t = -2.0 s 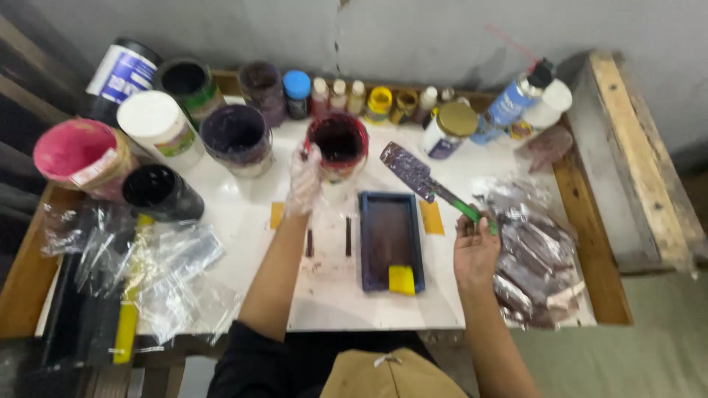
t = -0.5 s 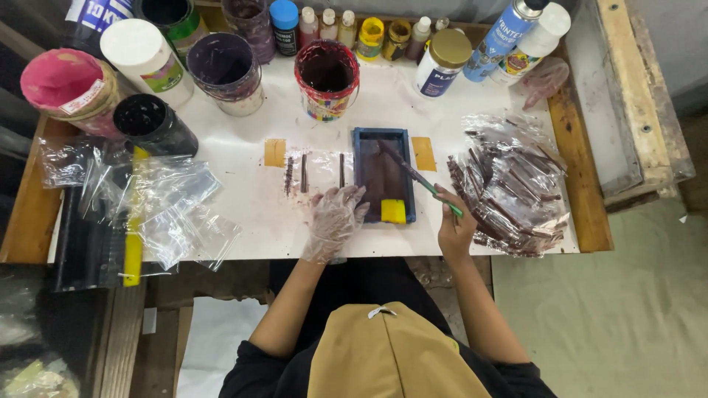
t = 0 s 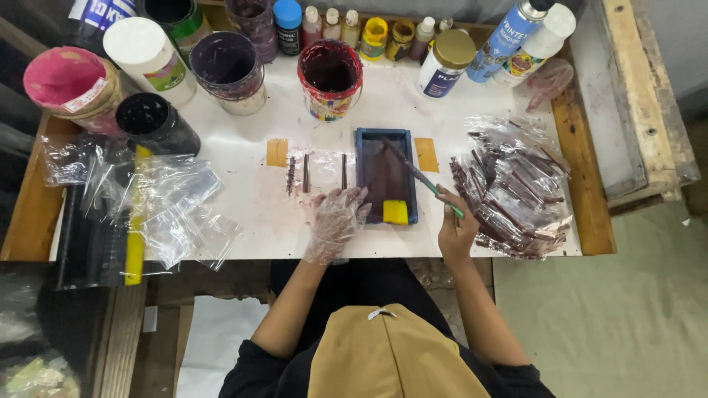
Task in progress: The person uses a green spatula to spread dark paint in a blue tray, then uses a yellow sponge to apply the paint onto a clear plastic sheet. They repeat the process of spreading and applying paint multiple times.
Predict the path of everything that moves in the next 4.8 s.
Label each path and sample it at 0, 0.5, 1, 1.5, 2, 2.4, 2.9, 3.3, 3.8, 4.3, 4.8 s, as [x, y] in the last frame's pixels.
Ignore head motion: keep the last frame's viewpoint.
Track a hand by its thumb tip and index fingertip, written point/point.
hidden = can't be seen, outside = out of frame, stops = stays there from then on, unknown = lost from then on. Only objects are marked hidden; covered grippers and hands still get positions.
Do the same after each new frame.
green-handled spatula: [420, 177] [420, 175] [420, 174] [420, 173] [433, 172] [433, 171] [426, 172] [418, 172] [414, 173] [411, 172] [427, 164]
right hand: [448, 202]/[438, 196] [451, 203]/[441, 197] [451, 201]/[440, 195] [450, 200]/[438, 194] [474, 203]/[474, 196] [475, 200]/[474, 197] [461, 199]/[456, 193] [446, 196]/[438, 191] [442, 194]/[433, 188] [435, 187]/[426, 184] [463, 190]/[455, 184]

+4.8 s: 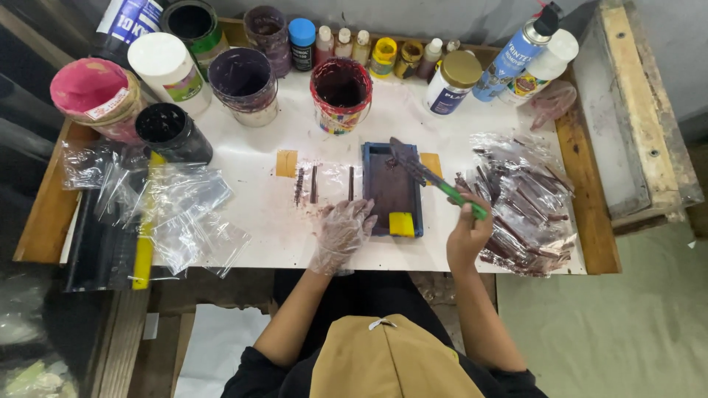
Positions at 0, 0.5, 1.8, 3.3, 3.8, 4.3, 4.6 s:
green-handled spatula: [434, 178] [437, 179] [370, 99] stops
yellow sponge: [402, 223] [402, 223] [402, 223] [399, 206] [396, 166] [399, 172] [392, 174]
left hand: [371, 219]/[374, 200] [371, 218]/[373, 201] [374, 218]/[374, 202] [373, 221]/[373, 202] [373, 222]/[374, 202] [378, 229]/[374, 199] [377, 231]/[374, 197]
right hand: [469, 204]/[461, 198] [476, 208]/[472, 202] [394, 121]/[409, 101] [403, 212]/[402, 205] [401, 168]/[402, 167] [405, 173]/[406, 169] [398, 179]/[396, 173]

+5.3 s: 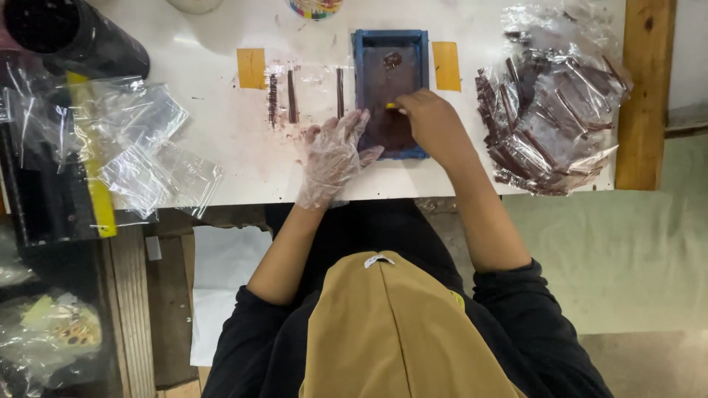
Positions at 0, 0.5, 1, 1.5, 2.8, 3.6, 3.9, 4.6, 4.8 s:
yellow sponge: [393, 106] [392, 105] [397, 94] [391, 95] [393, 111] [394, 117] [396, 85] [396, 112] [395, 94]
right hand: [409, 107]/[397, 106] [406, 111]/[396, 106] [414, 93]/[403, 92] [403, 95]/[394, 94] [407, 114]/[402, 112] [409, 127]/[398, 121] [411, 90]/[401, 81] [406, 112]/[400, 109] [409, 86]/[397, 82]

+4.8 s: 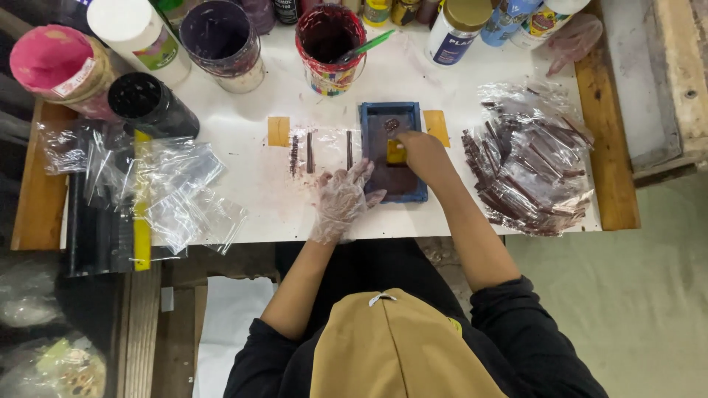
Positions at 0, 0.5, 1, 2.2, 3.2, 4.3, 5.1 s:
yellow sponge: [395, 150] [393, 156] [396, 159] [392, 177] [395, 141] [394, 176] [393, 173]
right hand: [406, 143]/[396, 141] [402, 161]/[397, 157] [406, 162]/[402, 160] [403, 178]/[397, 175] [403, 139]/[399, 138] [406, 176]/[400, 177] [404, 175]/[399, 171]

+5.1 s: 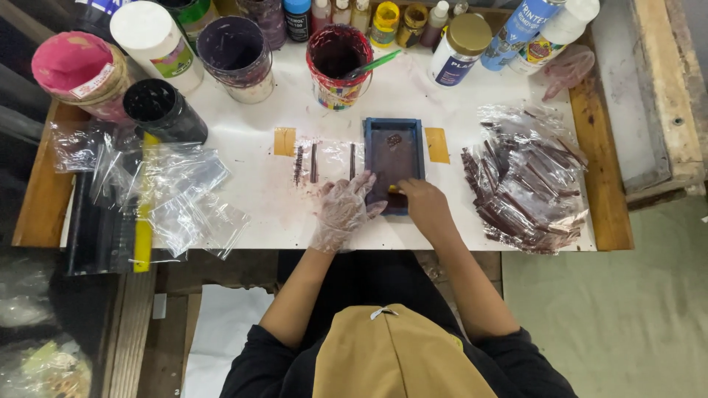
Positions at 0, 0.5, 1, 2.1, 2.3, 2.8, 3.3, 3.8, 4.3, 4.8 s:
yellow sponge: [394, 188] [393, 165] [394, 158] [394, 182] [396, 176] [394, 188] [393, 154] [395, 174] [393, 189] [395, 200]
right hand: [405, 190]/[400, 186] [400, 171]/[397, 167] [402, 157]/[397, 153] [402, 184]/[400, 184] [403, 175]/[402, 174] [403, 188]/[399, 188] [401, 151]/[396, 149] [405, 172]/[401, 168] [402, 191]/[399, 188] [402, 209]/[401, 200]

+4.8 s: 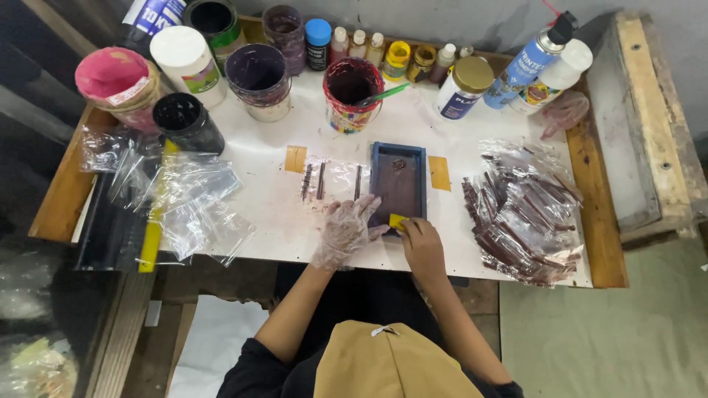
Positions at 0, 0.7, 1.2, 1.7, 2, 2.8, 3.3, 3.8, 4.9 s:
yellow sponge: [397, 222] [399, 227] [399, 227] [458, 218] [475, 220] [327, 222] [268, 211] stops
blue rectangular tray: [398, 188] [398, 188] [399, 190] [459, 168] [482, 171] [317, 183] [269, 177] stops
clear plastic sheet with dark stripes: [347, 181] [347, 181] [347, 181] [347, 181] [347, 181] [347, 181] [347, 181] [347, 181] [365, 185]
left hand: [383, 230]/[380, 198] [360, 211]/[350, 195] [361, 209]/[347, 190] [360, 207]/[347, 188] [362, 208]/[348, 189] [262, 207]/[254, 187] [234, 215]/[227, 195] [242, 208]/[233, 193] [344, 214]/[351, 197]
right hand: [403, 231]/[403, 222] [428, 217]/[438, 210] [419, 215]/[427, 212] [480, 209]/[488, 205] [501, 213]/[510, 209] [345, 205]/[353, 200] [290, 201]/[302, 196] [316, 210]/[319, 199] [420, 181]/[426, 180]

